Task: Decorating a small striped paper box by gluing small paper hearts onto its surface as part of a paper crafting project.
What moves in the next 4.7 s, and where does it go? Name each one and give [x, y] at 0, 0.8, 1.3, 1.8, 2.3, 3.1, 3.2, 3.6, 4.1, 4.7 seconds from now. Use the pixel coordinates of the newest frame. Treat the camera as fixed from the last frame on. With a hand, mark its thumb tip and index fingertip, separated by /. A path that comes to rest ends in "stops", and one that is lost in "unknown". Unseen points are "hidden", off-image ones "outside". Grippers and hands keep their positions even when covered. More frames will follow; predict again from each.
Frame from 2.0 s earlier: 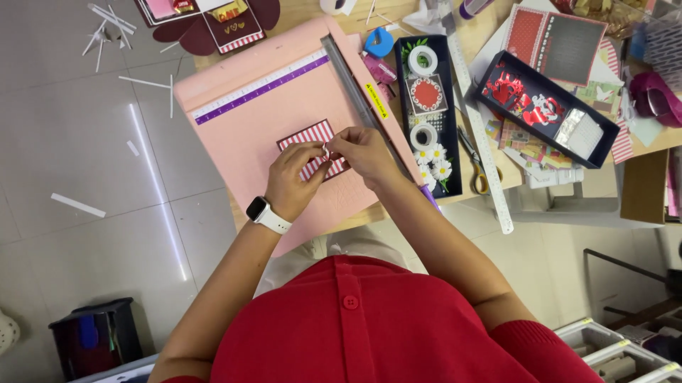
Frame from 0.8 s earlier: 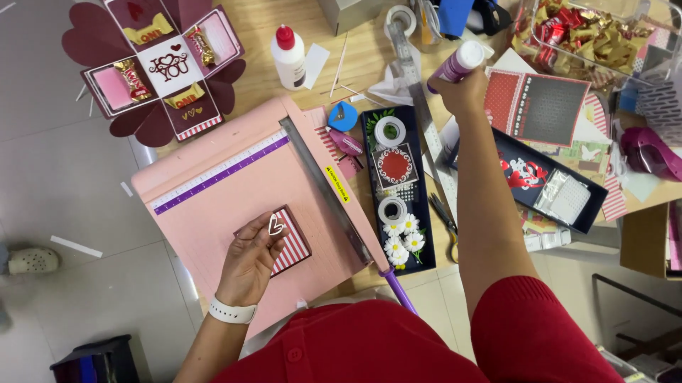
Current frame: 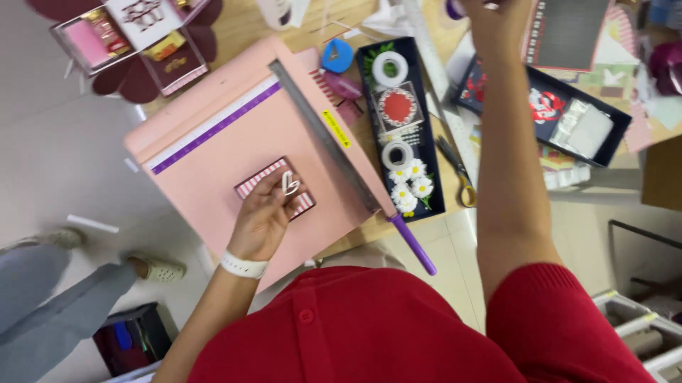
purple glue bottle: hidden [387, 95] [430, 43] [359, 157] [351, 156] [353, 153] [353, 152] [348, 151] [351, 145] [348, 150]
red outline paper heart: [290, 184] [285, 172] [275, 171] [289, 179] [286, 181] [286, 184] [286, 184] [286, 188] stops
left hand: [282, 196]/[283, 172] [282, 179]/[277, 163] [270, 178]/[267, 167] [277, 182]/[275, 164] [278, 183]/[275, 168] [278, 187]/[275, 171] [278, 188]/[274, 172] [278, 191]/[274, 174] [278, 196]/[274, 178] [277, 197]/[273, 177]

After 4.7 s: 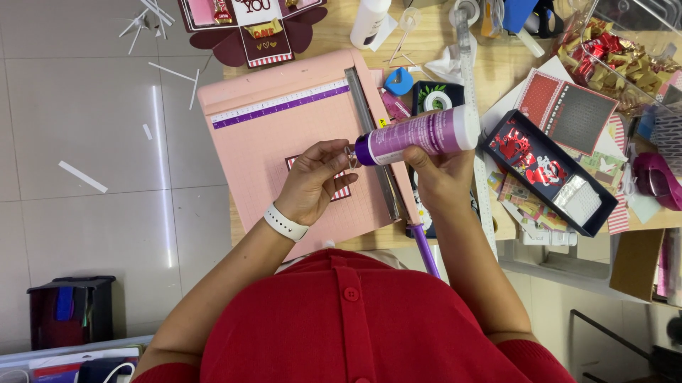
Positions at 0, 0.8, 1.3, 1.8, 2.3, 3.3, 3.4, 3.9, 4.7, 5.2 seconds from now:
purple glue bottle: [417, 135] [414, 141] [416, 149] [416, 154] [425, 155] [417, 155] [416, 148] [428, 52] [444, 22] [433, 36]
red outline paper heart: [351, 155] [348, 155] [350, 152] [349, 153] [353, 156] [349, 157] [347, 157] [327, 140] [327, 130] [339, 140]
left hand: [345, 158]/[346, 142] [343, 158]/[344, 141] [343, 157]/[344, 141] [342, 158]/[343, 141] [345, 160]/[345, 144] [343, 160]/[343, 144] [341, 158]/[341, 142] [322, 139]/[321, 124] [332, 134]/[332, 109] [337, 140]/[347, 112]
right hand: [404, 148]/[430, 113] [400, 151]/[424, 114] [401, 160]/[425, 123] [400, 164]/[431, 127] [404, 163]/[442, 127] [403, 165]/[427, 133] [413, 151]/[425, 130] [441, 33]/[430, 49] [454, 25]/[438, 30] [336, 144]/[339, 134]

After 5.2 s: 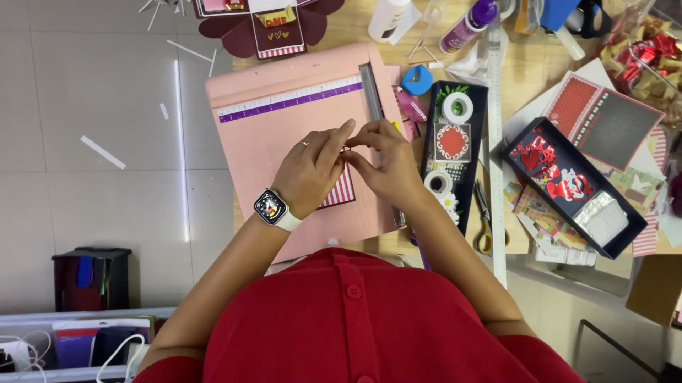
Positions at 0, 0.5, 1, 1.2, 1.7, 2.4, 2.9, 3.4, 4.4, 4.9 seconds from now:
red outline paper heart: [345, 149] [347, 154] [336, 156] [334, 153] [337, 171] [328, 175] stops
left hand: [343, 149]/[354, 122] [341, 165]/[334, 159] [325, 165]/[323, 166] [323, 162]/[322, 163] [308, 173]/[306, 181] [307, 187]/[299, 174] [311, 182]/[306, 174] [317, 192]/[312, 176] [316, 195]/[320, 188] [319, 195]/[323, 184]
right hand: [342, 152]/[346, 142] [356, 153]/[357, 155] [355, 151]/[360, 139] [355, 152]/[368, 137] [345, 161]/[358, 150] [338, 167]/[342, 157] [337, 170]/[341, 160] [337, 170]/[341, 160] [334, 170]/[341, 162] [332, 175]/[339, 164]

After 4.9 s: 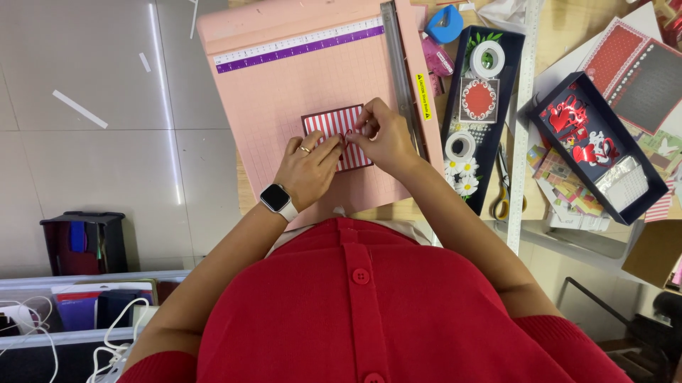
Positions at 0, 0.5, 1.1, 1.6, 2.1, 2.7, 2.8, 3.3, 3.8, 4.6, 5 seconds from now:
white tape roll: [487, 60] [487, 60] [487, 60] [487, 60] [487, 60] [487, 60] [487, 60] [489, 57] [518, 78] [429, 174] [418, 178]
left hand: [336, 159]/[342, 147] [336, 160]/[340, 150] [329, 162]/[335, 152] [333, 165]/[327, 147] [329, 165]/[320, 141] [357, 144]/[348, 146] [385, 130]/[377, 133] [481, 72]/[487, 74] [510, 87]/[540, 74] [440, 175]/[457, 160] [427, 178]/[446, 161]
right hand: [350, 136]/[359, 123] [350, 130]/[360, 116] [343, 94]/[340, 84] [337, 101]/[319, 82] [325, 106]/[316, 91] [423, 103]/[432, 106] [471, 133]/[473, 138] [508, 210]/[517, 197] [502, 207]/[507, 200] [506, 215]/[513, 199] [501, 212]/[515, 190]

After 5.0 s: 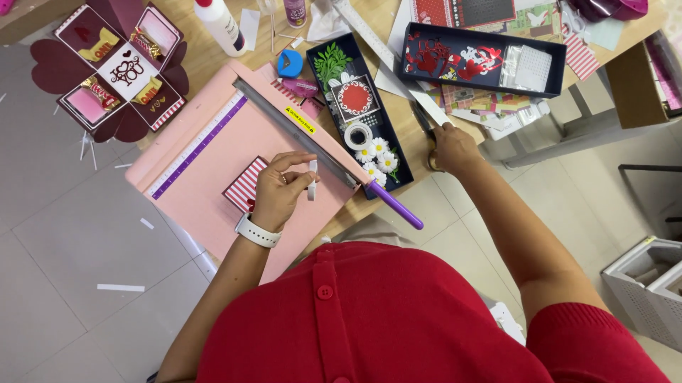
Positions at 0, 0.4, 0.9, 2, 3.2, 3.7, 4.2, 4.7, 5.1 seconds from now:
solid red paper heart with white back: [252, 203] [252, 203] [252, 203] [252, 203] [252, 203] [251, 212] [251, 215] stops
yellow-handled scissors: [429, 133] [421, 138] [377, 188] [427, 136] [420, 140] stops
white tape roll: [312, 180] [311, 179] [320, 186] [342, 88] [340, 105] stops
small white tape piece: hidden hidden hidden hidden [302, 157] [300, 164] [300, 165] [270, 210] [266, 212]
left hand: [314, 176]/[315, 155] [315, 185]/[313, 157] [320, 189]/[322, 163] [355, 111]/[370, 98] [267, 213]/[235, 192] [259, 216]/[235, 199] [256, 215]/[250, 200] [254, 236]/[259, 235] [261, 236]/[265, 233]
right hand: [439, 158]/[437, 134] [424, 151]/[427, 141] [397, 207]/[382, 185] [432, 150]/[436, 138] [310, 159]/[308, 163] [308, 166]/[305, 167] [306, 168]/[305, 170] [276, 207]/[279, 210] [272, 208]/[275, 211]

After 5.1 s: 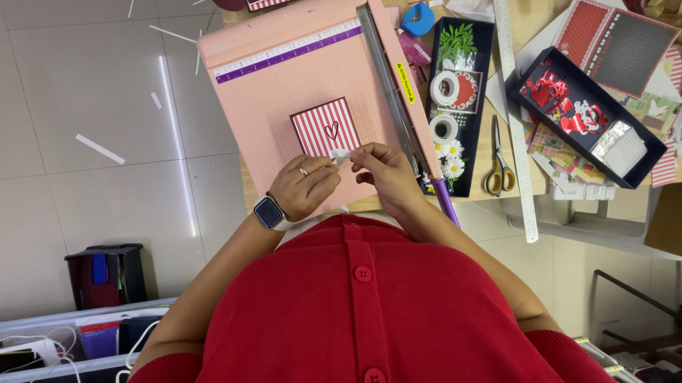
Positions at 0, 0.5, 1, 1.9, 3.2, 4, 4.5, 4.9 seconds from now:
yellow-handled scissors: [498, 163] [498, 163] [498, 163] [500, 160] [429, 171] [503, 159] [518, 162] [518, 162]
small white tape piece: [343, 154] [380, 148] [397, 146] [423, 133] [431, 123] [428, 120] [439, 115] [427, 113]
left hand: [335, 176]/[338, 174] [327, 163]/[331, 159] [335, 156]/[341, 144] [418, 138]/[418, 136] [428, 121]/[421, 124] [420, 124]/[422, 126] [421, 118]/[430, 117] [421, 132]/[419, 114]
right hand: [353, 153]/[351, 158] [390, 149]/[387, 154] [404, 150]/[400, 152] [495, 183]/[510, 171] [415, 200]/[423, 188] [484, 175]/[512, 173] [443, 137]/[441, 135] [426, 132]/[421, 134]

